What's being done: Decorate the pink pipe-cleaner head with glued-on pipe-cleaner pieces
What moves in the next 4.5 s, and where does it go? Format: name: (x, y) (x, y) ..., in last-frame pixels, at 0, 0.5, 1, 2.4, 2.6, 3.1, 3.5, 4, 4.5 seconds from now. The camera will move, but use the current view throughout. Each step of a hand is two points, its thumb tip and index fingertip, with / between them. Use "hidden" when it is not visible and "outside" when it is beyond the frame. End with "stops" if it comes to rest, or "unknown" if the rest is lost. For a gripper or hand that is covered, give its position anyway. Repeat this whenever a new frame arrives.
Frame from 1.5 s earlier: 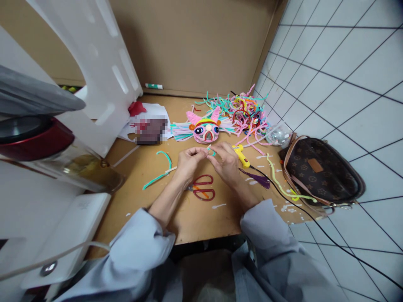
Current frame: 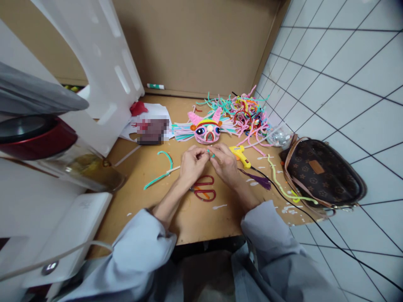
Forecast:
right hand: (212, 156)/(202, 149) (206, 158)/(205, 144) (211, 157)/(205, 153) (210, 157)/(207, 152) (210, 157)/(207, 152) (215, 150)/(212, 150) (214, 151)/(213, 157) stops

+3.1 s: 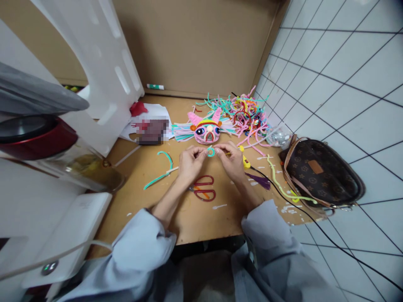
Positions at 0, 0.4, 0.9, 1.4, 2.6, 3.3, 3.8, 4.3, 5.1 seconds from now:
right hand: (214, 150)/(211, 150) (214, 152)/(213, 157) (214, 150)/(213, 157) (211, 152)/(212, 155) (217, 147)/(212, 151) (216, 150)/(216, 154) (210, 152)/(212, 158) (209, 159)/(204, 150) (214, 148)/(213, 149)

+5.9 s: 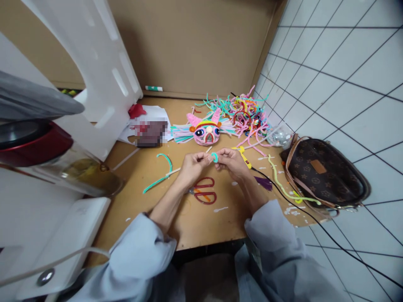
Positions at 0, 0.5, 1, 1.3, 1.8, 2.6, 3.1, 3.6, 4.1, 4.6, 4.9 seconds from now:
left hand: (218, 157)/(213, 163) (221, 159)/(214, 165) (222, 160)/(213, 165) (222, 161)/(213, 165) (211, 164)/(214, 163) (214, 157)/(209, 160) (212, 152)/(206, 156) (216, 154)/(206, 158) (217, 160)/(208, 164) (214, 161)/(208, 167) (213, 157)/(206, 163)
right hand: (211, 157)/(215, 157) (210, 159)/(215, 158) (207, 159)/(214, 159) (207, 158)/(215, 158) (207, 158)/(214, 158) (212, 154)/(214, 158) (216, 148)/(214, 155) (214, 148)/(212, 151) (215, 158)/(208, 157) (213, 157)/(208, 160) (216, 153)/(206, 145)

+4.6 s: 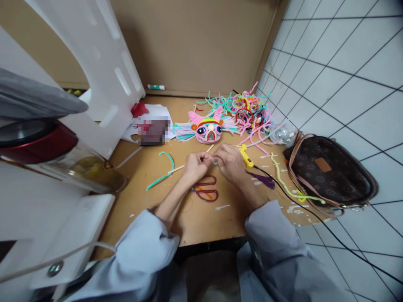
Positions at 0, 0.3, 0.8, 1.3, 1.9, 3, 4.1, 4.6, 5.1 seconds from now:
small teal and pink pipe-cleaner curl: (215, 161) (213, 156) (214, 155) (214, 155) (211, 150) (209, 148) (218, 154) stops
left hand: (216, 159)/(210, 165) (215, 155)/(208, 160) (218, 152)/(210, 159) (217, 152)/(209, 158) (214, 149)/(207, 155) (213, 146)/(206, 157) (219, 155)/(214, 162) (220, 155)/(213, 162) (218, 150)/(209, 155)
right hand: (215, 155)/(210, 158) (217, 151)/(207, 143) (213, 151)/(211, 154) (211, 151)/(212, 153) (208, 152)/(212, 159) (209, 154)/(210, 157) (211, 157)/(216, 156) stops

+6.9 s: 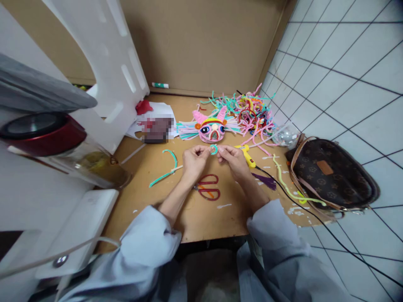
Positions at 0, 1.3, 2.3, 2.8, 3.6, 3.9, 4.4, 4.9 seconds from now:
right hand: (217, 148)/(216, 153) (219, 147)/(221, 154) (212, 153)/(210, 148) (212, 154)/(210, 146) (213, 153)/(210, 147) (215, 152)/(211, 147) (214, 152)/(211, 148) (217, 150)/(214, 145)

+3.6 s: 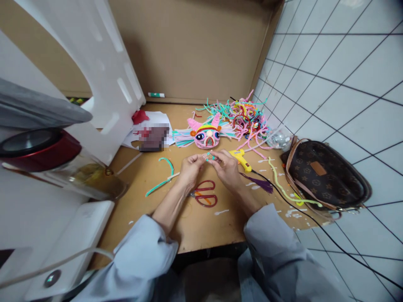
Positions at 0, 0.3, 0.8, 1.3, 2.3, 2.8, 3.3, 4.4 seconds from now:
left hand: (210, 155)/(203, 164) (208, 150)/(206, 155) (208, 153)/(210, 154) (208, 151)/(205, 152) (211, 153)/(208, 151) (209, 156)/(209, 160) (207, 155)/(208, 159) (208, 152)/(203, 157)
right hand: (209, 160)/(205, 154) (210, 158)/(207, 153) (209, 158)/(206, 154) (212, 156)/(209, 151) (211, 154)/(211, 161) (209, 156)/(210, 162) (209, 157)/(210, 164) (240, 152)/(243, 151)

